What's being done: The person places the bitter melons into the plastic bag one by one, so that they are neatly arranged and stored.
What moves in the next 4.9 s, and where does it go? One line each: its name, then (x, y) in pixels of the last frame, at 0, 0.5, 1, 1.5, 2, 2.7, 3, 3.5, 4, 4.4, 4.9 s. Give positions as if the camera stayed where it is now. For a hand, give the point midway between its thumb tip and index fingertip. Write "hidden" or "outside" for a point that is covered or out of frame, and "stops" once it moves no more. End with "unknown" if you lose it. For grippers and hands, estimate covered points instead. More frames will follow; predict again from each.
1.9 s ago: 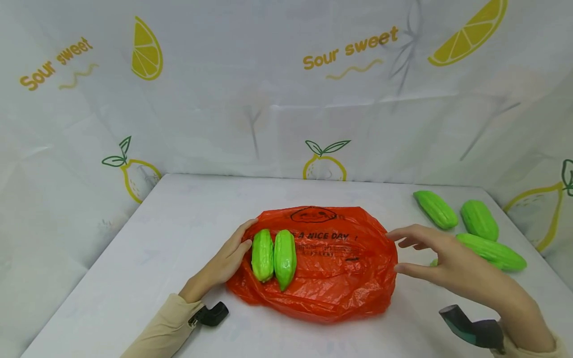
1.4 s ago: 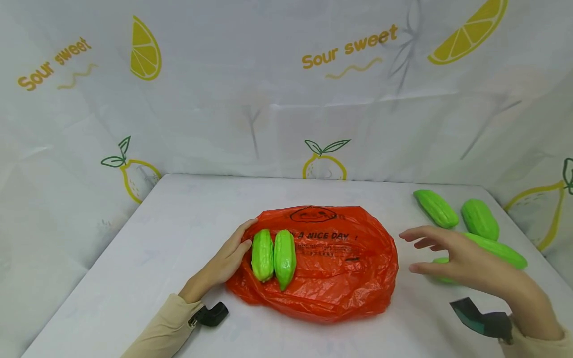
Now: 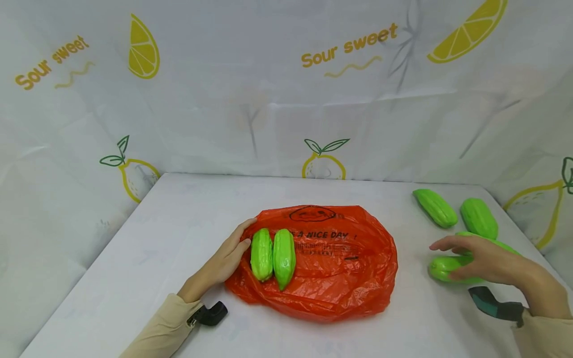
green bitter melon: (455, 270) (452, 268) (436, 260) (429, 256) (426, 252) (423, 245) (422, 242) (420, 239) (419, 235) (416, 233) (399, 234)
right hand: (448, 265) (448, 268) (428, 255) (421, 253) (422, 249) (416, 240) (418, 235) (418, 229) (419, 224) (418, 220) (401, 222)

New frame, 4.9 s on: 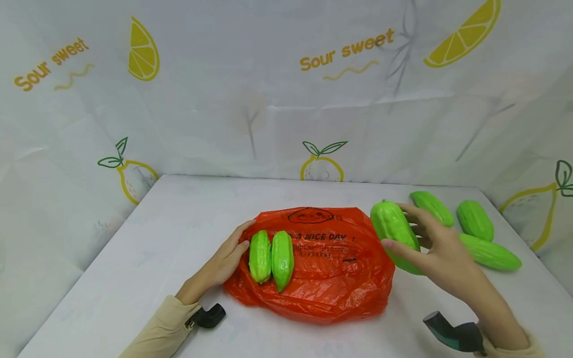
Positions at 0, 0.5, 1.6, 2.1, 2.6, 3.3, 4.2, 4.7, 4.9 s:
green bitter melon: (397, 236) (375, 242) (334, 245) (320, 244) (311, 248) (308, 254) stops
right hand: (398, 224) (374, 231) (337, 238) (324, 232) (317, 235) (313, 238) (312, 249) stops

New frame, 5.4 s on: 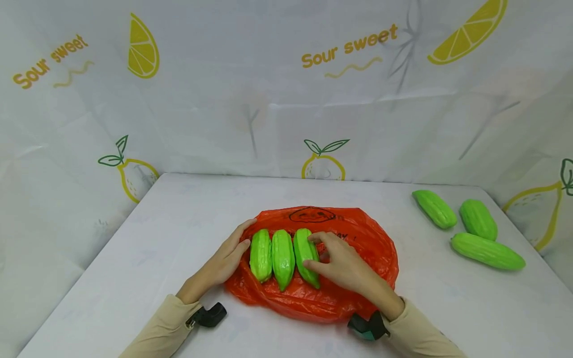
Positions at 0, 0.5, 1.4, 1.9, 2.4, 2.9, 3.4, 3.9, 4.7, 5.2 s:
right hand: (312, 252) (316, 251) (315, 255) (319, 254) (328, 248) (354, 247) (385, 245) (402, 244) (430, 241) (447, 239)

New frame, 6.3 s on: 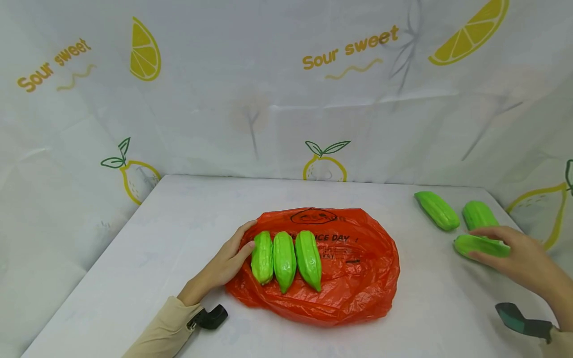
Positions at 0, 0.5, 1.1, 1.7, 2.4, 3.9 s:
green bitter melon: (491, 252) (491, 252) (490, 252) (484, 253) (476, 253) (455, 244)
right hand: (477, 244) (484, 247) (485, 249) (481, 251) (474, 250) (451, 238)

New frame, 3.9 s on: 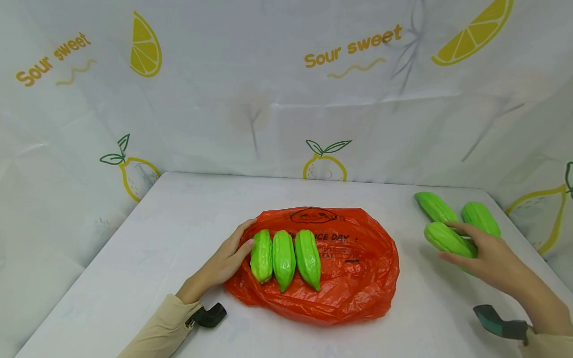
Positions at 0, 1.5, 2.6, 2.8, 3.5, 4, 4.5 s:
green bitter melon: (455, 245) (431, 242) (408, 229) (402, 227) (374, 221) (358, 224) (340, 236)
right hand: (451, 239) (430, 235) (408, 222) (400, 219) (372, 215) (357, 218) (341, 229)

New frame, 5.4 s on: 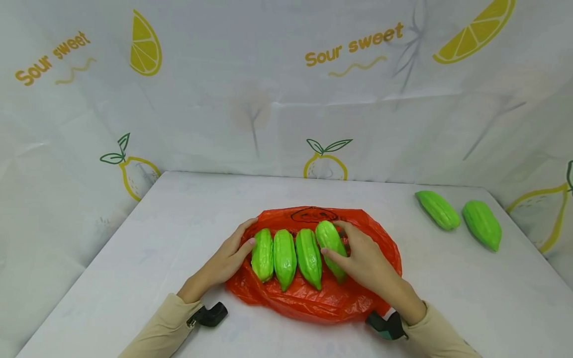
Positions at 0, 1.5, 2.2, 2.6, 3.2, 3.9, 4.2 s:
right hand: (335, 237) (339, 240) (350, 234) (362, 227) (385, 215) (402, 209) (403, 209)

